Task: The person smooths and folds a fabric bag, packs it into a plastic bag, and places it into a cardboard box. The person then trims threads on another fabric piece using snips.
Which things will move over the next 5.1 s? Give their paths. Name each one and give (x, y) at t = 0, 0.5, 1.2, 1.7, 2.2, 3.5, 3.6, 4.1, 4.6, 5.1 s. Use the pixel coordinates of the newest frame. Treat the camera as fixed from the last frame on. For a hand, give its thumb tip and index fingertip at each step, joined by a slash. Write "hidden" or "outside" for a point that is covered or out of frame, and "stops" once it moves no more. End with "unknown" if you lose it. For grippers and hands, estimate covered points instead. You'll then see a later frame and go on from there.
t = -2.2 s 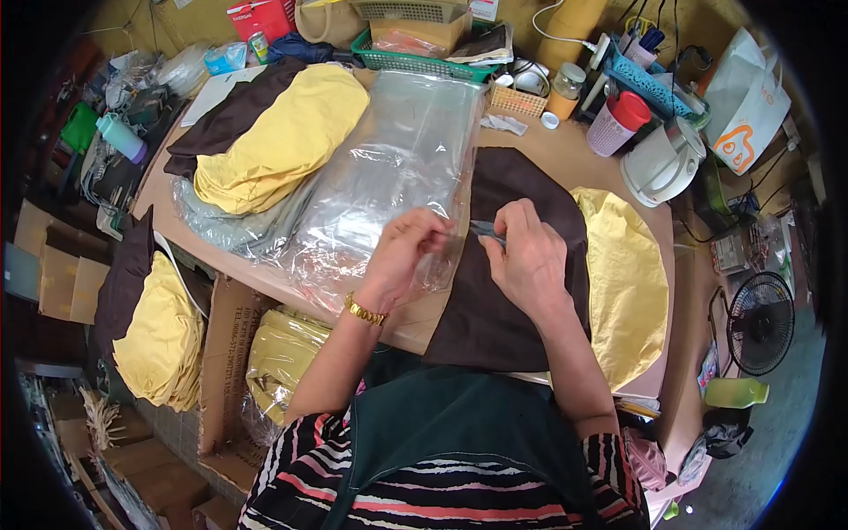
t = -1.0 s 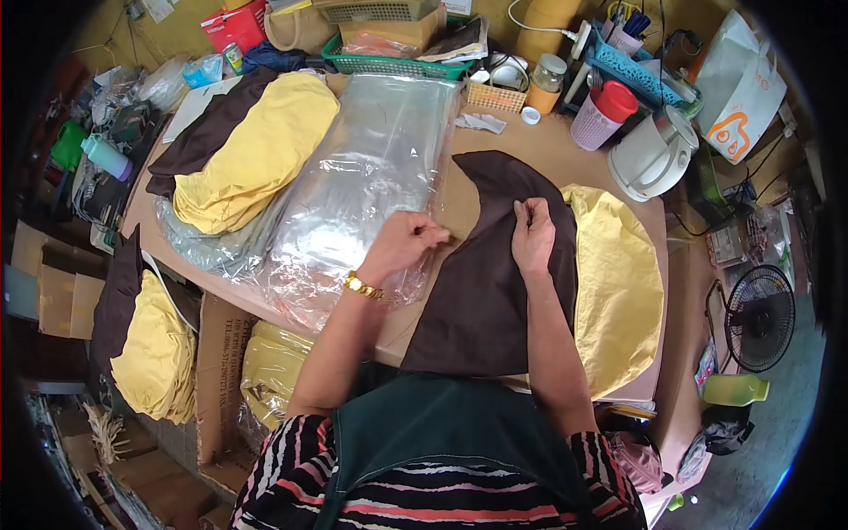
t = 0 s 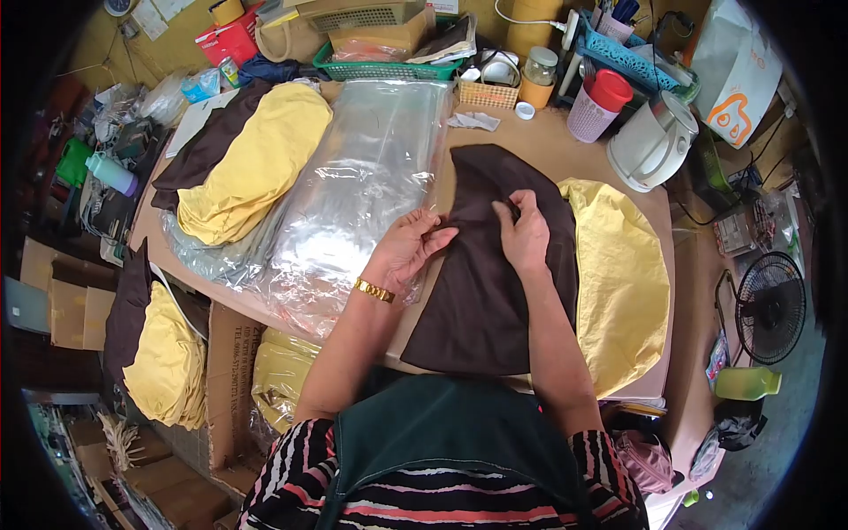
dark brown fabric piece: (493, 262) (497, 262) (497, 260) (496, 263) (496, 263) (501, 255) (501, 255) (504, 255) (504, 255) (534, 256)
small dark thread snips: (511, 209) (472, 228) (485, 209) (465, 224) (466, 230) (529, 201) (527, 200) (534, 201) (537, 204) (590, 204)
left hand: (432, 211)/(441, 216) (436, 209)/(442, 221) (418, 209)/(421, 222) (429, 211)/(427, 226) (431, 212)/(429, 225) (453, 217)/(453, 226) (447, 213)/(449, 222) (475, 219)/(465, 231) (467, 176)/(455, 171) (452, 308)/(458, 270)
right hand: (501, 202)/(512, 202) (470, 234)/(478, 225) (480, 214)/(491, 201) (464, 231)/(479, 222) (464, 234)/(481, 223) (515, 192)/(527, 194) (516, 192)/(527, 194) (522, 190)/(530, 195) (531, 190)/(532, 202) (581, 191)/(571, 197)

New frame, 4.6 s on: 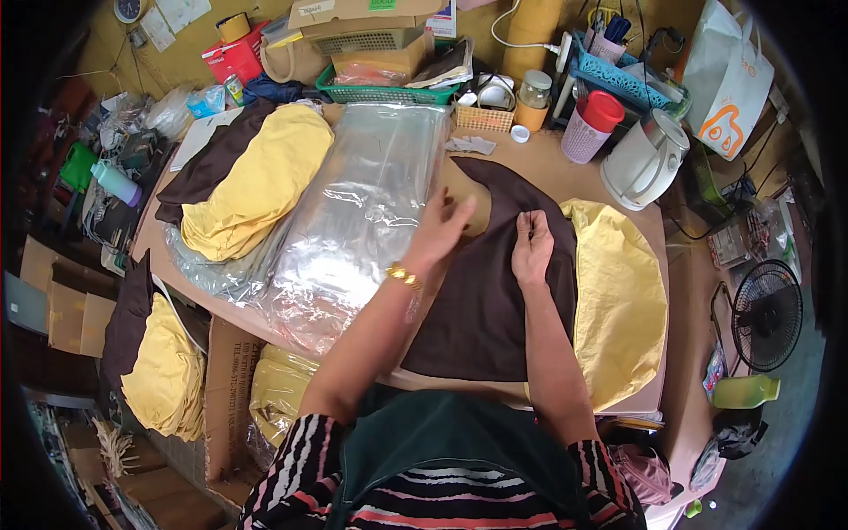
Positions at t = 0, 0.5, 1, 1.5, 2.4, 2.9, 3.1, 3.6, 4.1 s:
dark brown fabric piece: (498, 276) (527, 276) (502, 289) (495, 280) (499, 280) (490, 283) (490, 283) (507, 264) (505, 250)
small dark thread snips: (530, 225) (582, 224) (553, 230) (524, 224) (487, 296) (454, 315) (459, 325) (483, 282) (491, 260)
left hand: (462, 199)/(451, 194) (448, 327)/(453, 290) (500, 238)/(485, 225) (396, 264)/(391, 249) (407, 309)/(413, 330) (406, 311)/(411, 331) (403, 308)/(412, 330) (423, 313)/(424, 298) (400, 349)/(388, 364)
right hand: (524, 212)/(525, 224) (573, 211)/(564, 218) (546, 219)/(537, 230) (518, 214)/(521, 222) (479, 300)/(489, 281) (458, 323)/(461, 310) (460, 326)/(464, 313) (469, 285)/(490, 275) (475, 259)/(496, 254)

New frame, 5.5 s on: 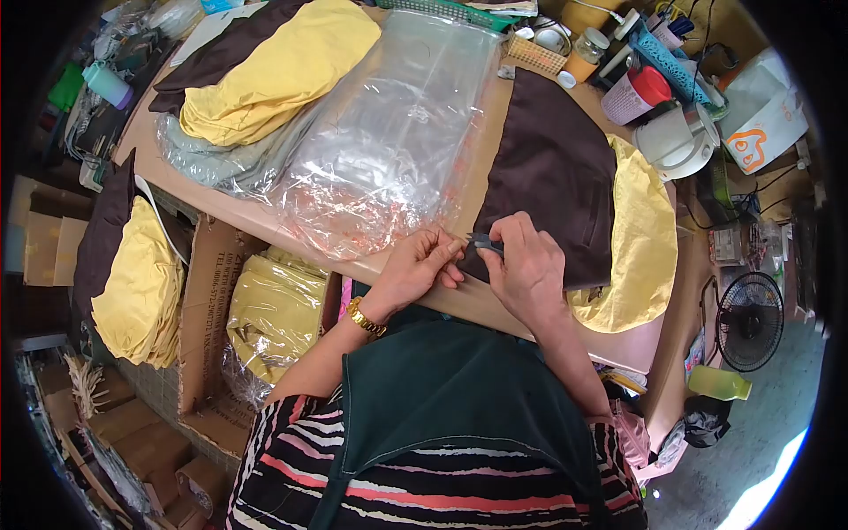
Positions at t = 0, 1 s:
left hand: (455, 242)/(460, 253) (399, 207)/(408, 229)

